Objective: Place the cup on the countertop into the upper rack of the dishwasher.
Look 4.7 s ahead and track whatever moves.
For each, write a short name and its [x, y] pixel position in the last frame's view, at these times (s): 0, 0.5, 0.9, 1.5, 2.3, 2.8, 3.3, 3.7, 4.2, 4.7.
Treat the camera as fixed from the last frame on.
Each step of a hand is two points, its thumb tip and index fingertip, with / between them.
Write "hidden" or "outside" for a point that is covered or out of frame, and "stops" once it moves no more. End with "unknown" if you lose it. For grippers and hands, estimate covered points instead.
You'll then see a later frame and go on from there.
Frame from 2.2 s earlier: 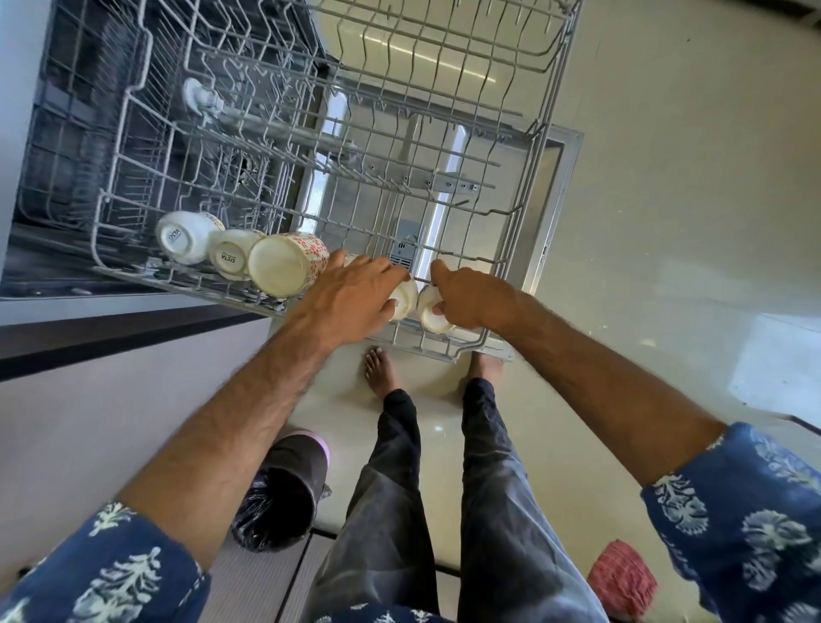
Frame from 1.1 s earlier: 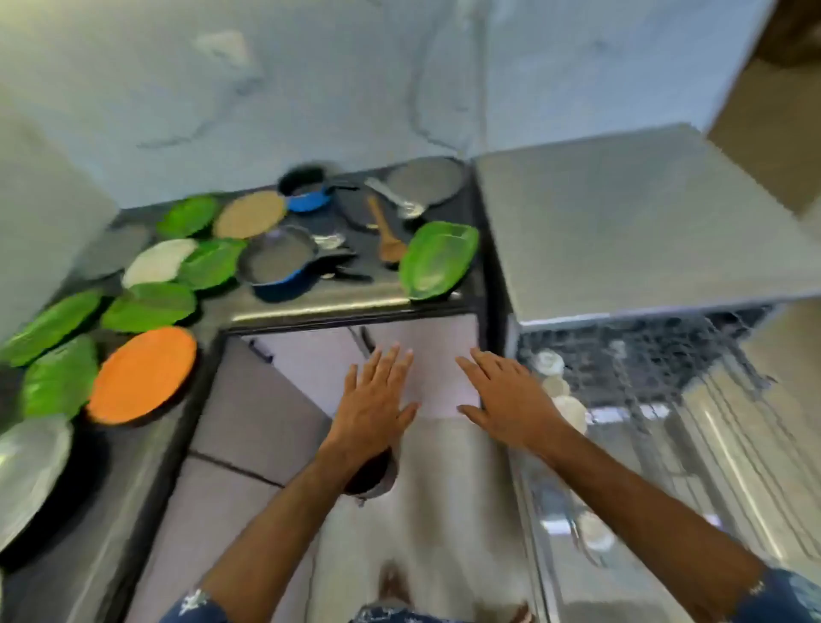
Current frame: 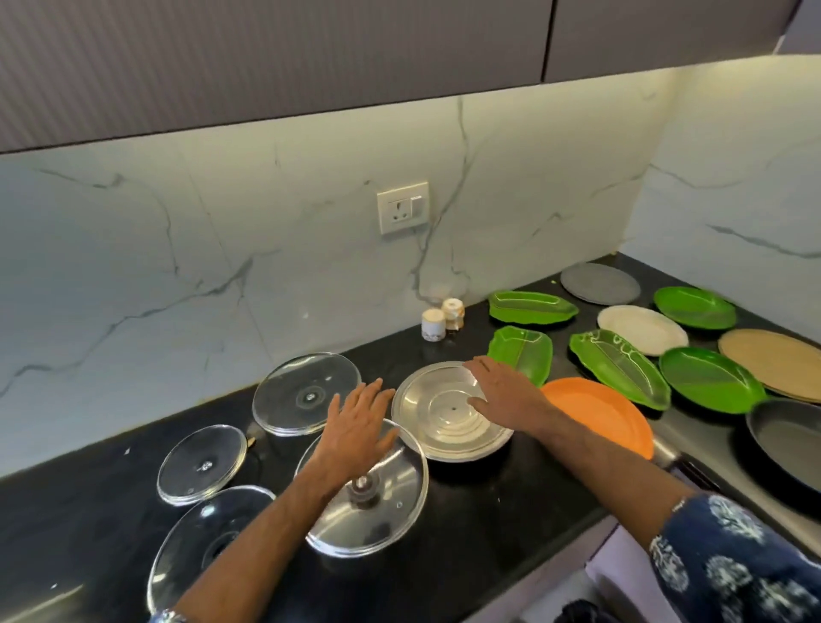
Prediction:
white cup with orange pattern: [453, 313] [453, 313] [453, 313] [472, 310] [596, 371] [774, 593] outside hidden outside outside
white cup with floral pattern: [434, 325] [434, 325] [434, 325] [434, 325] [482, 311] [663, 467] outside outside outside outside
left hand: [400, 424]/[391, 387] [436, 334]/[424, 311] [432, 327]/[421, 308] [444, 325]/[436, 305] [488, 309]/[473, 302] [660, 445]/[671, 466] outside outside outside outside
right hand: [469, 400]/[468, 363] [487, 330]/[483, 310] [468, 327]/[458, 298] [474, 311]/[478, 297] [617, 351]/[591, 361] outside/[766, 559] unknown

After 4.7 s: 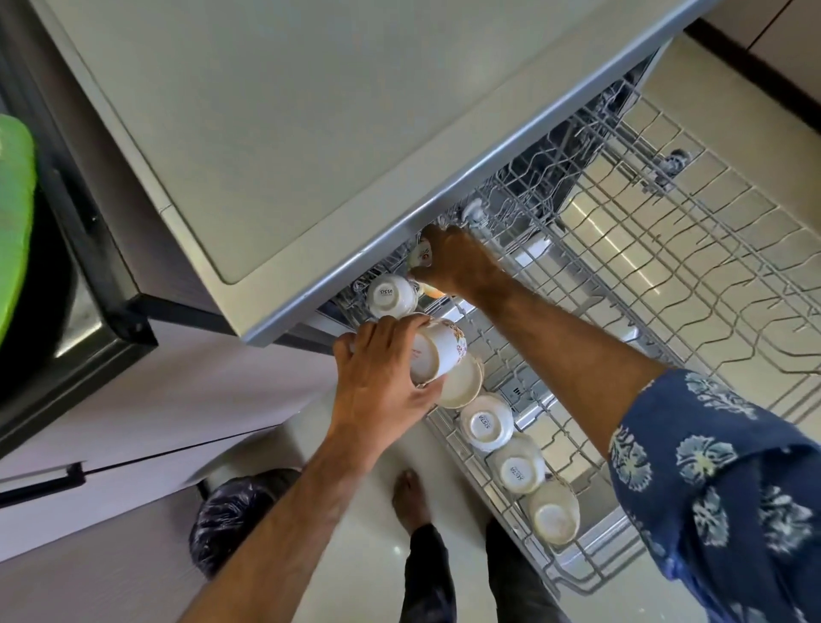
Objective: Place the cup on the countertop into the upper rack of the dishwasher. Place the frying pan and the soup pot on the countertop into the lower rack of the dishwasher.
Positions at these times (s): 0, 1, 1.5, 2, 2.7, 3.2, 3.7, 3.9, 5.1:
white cup with orange pattern: [425, 265] [441, 270] stops
white cup with floral pattern: [436, 351] [500, 307] [470, 307] [473, 309] stops
left hand: [442, 379]/[422, 320] [496, 347]/[470, 267] [440, 344]/[422, 291] [438, 345]/[421, 297] [408, 457]/[373, 395] outside outside outside unknown
right hand: [411, 269]/[422, 232] [489, 339]/[489, 288] [476, 337]/[467, 282] [467, 316]/[471, 281] [451, 431]/[434, 359] outside outside outside outside

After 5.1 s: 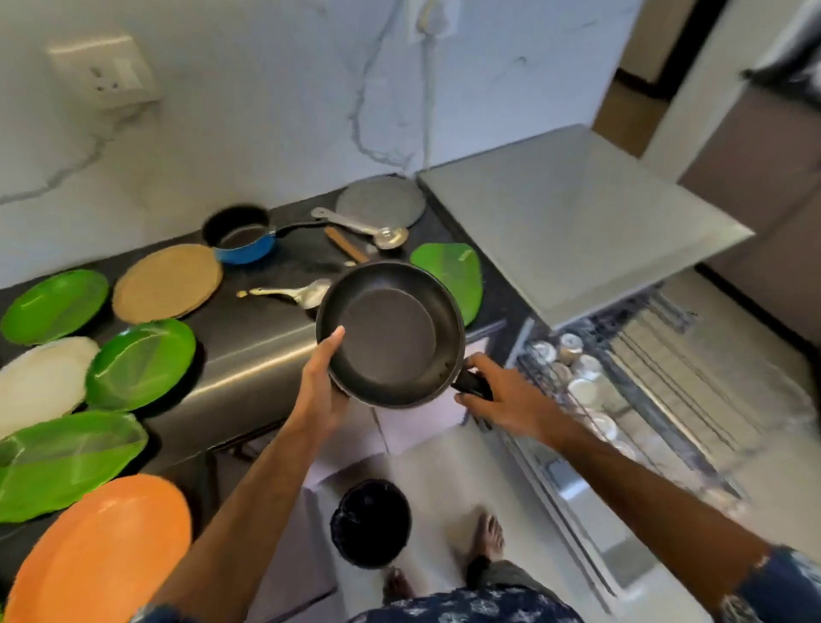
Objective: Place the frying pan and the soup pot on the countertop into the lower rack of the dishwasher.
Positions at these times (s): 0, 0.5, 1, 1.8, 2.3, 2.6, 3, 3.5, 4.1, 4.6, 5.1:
black and blue frying pan: [390, 334] [647, 415] [724, 418] [625, 348] [614, 364] [628, 358] stops
left hand: [344, 330]/[365, 325] [624, 375]/[633, 388] [733, 370]/[720, 352] [617, 320]/[637, 277] [616, 322]/[636, 276] [618, 323]/[638, 276] [650, 363]/[626, 323] [523, 417]/[488, 376] [313, 421]/[272, 381] [275, 373]/[244, 347] [278, 371]/[246, 356]
right hand: [457, 399]/[463, 379] [738, 488]/[739, 471] [798, 481]/[792, 476] [664, 385]/[661, 378] [660, 396]/[656, 388] [676, 399]/[666, 379] [695, 368]/[677, 335] [588, 360]/[562, 320] [403, 342]/[374, 310] [332, 251]/[317, 229] [300, 237]/[302, 227]

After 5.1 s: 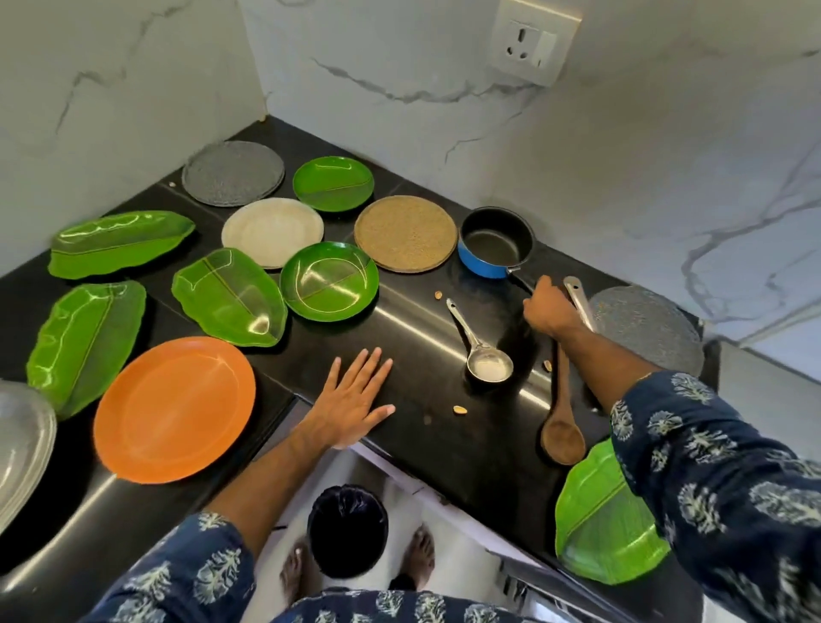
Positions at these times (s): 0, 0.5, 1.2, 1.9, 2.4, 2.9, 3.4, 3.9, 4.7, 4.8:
small blue saucepan: [495, 243] [516, 279] outside outside outside outside outside outside stops
left hand: [391, 403]/[386, 357] [401, 387]/[397, 355] outside outside outside outside outside outside outside outside
right hand: [531, 302]/[543, 293] [544, 388]/[564, 371] outside outside outside outside outside outside outside outside

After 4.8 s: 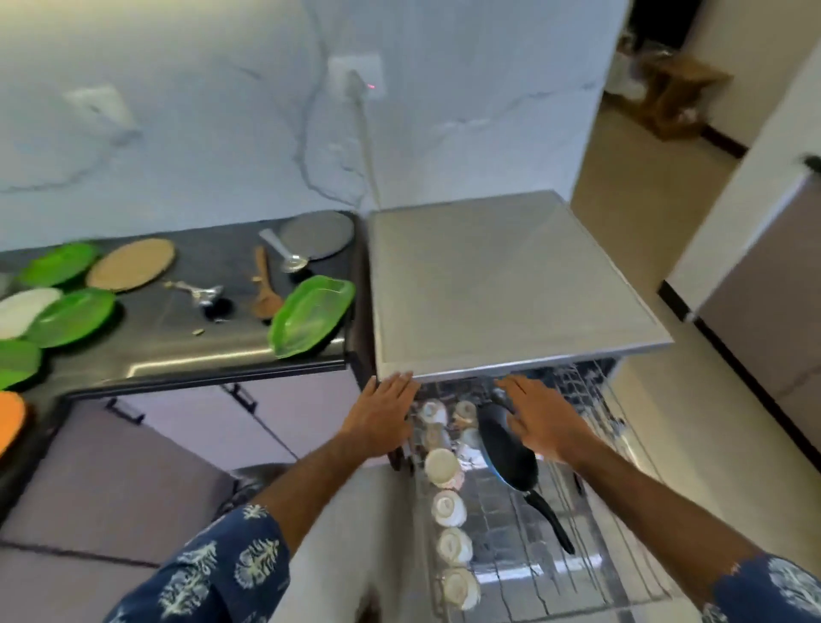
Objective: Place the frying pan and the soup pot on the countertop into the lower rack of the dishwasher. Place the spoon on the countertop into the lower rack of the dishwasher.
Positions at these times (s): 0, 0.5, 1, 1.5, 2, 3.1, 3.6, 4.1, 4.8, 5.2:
short steel ladle: [201, 293] [201, 293] [201, 293] [201, 294] [206, 307] [346, 391] [354, 360] [373, 356] [554, 523] [650, 557]
wooden spoon: [264, 288] [264, 288] [264, 288] [264, 288] [264, 288] [264, 288] [270, 295] [296, 234] [511, 423] [557, 448]
left hand: [408, 418]/[414, 378] [171, 391]/[177, 357] [110, 370]/[113, 339] [149, 351]/[149, 331] [160, 307]/[169, 299] [243, 317]/[262, 294] [249, 288]/[258, 291] [273, 241]/[271, 227] [517, 418]/[526, 426] [567, 459]/[574, 456]
right hand: [509, 414]/[500, 381] [266, 342]/[260, 317] [189, 323]/[187, 305] [201, 295]/[211, 294] [223, 303]/[212, 298] [347, 394]/[357, 379] [356, 360]/[364, 353] [376, 356]/[379, 348] [580, 501]/[567, 504] [673, 562]/[675, 547]

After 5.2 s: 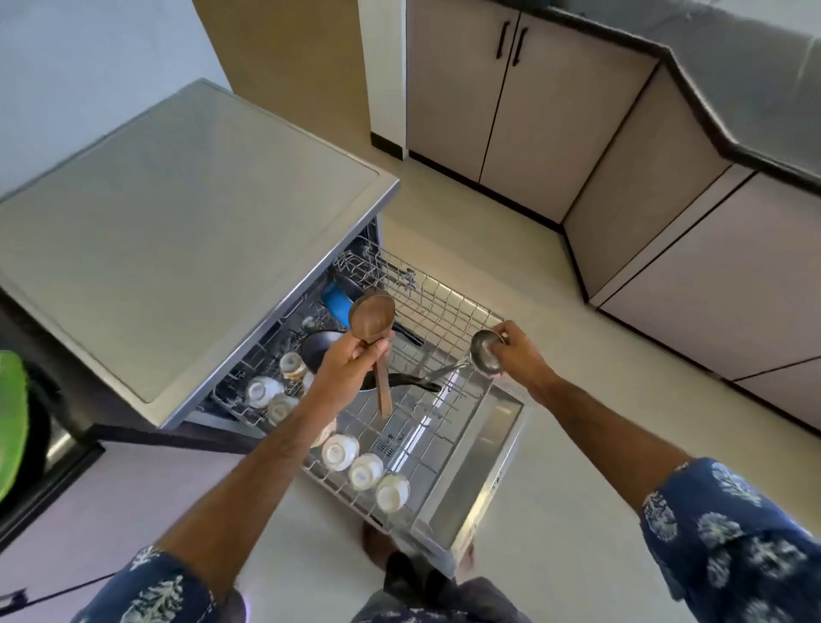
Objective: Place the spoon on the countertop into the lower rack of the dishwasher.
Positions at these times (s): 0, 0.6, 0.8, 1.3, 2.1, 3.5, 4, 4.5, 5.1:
short steel ladle: [480, 356] [490, 292] [477, 306] [474, 309] [470, 313] [470, 313] [470, 313] [470, 313] hidden
wooden spoon: [376, 338] [398, 329] [412, 321] [425, 328] [460, 280] [436, 305] [442, 308] [442, 308] hidden
left hand: [387, 342]/[390, 335] [407, 333]/[409, 328] [426, 325]/[424, 323] [439, 328]/[437, 324] [439, 340]/[416, 320] [485, 389]/[464, 385] [456, 461]/[415, 461] outside outside
right hand: [492, 346]/[488, 336] [490, 282]/[493, 280] [472, 302]/[476, 300] [450, 323]/[458, 307] [484, 257]/[478, 256] [445, 302]/[435, 290] [451, 424]/[403, 401] outside outside

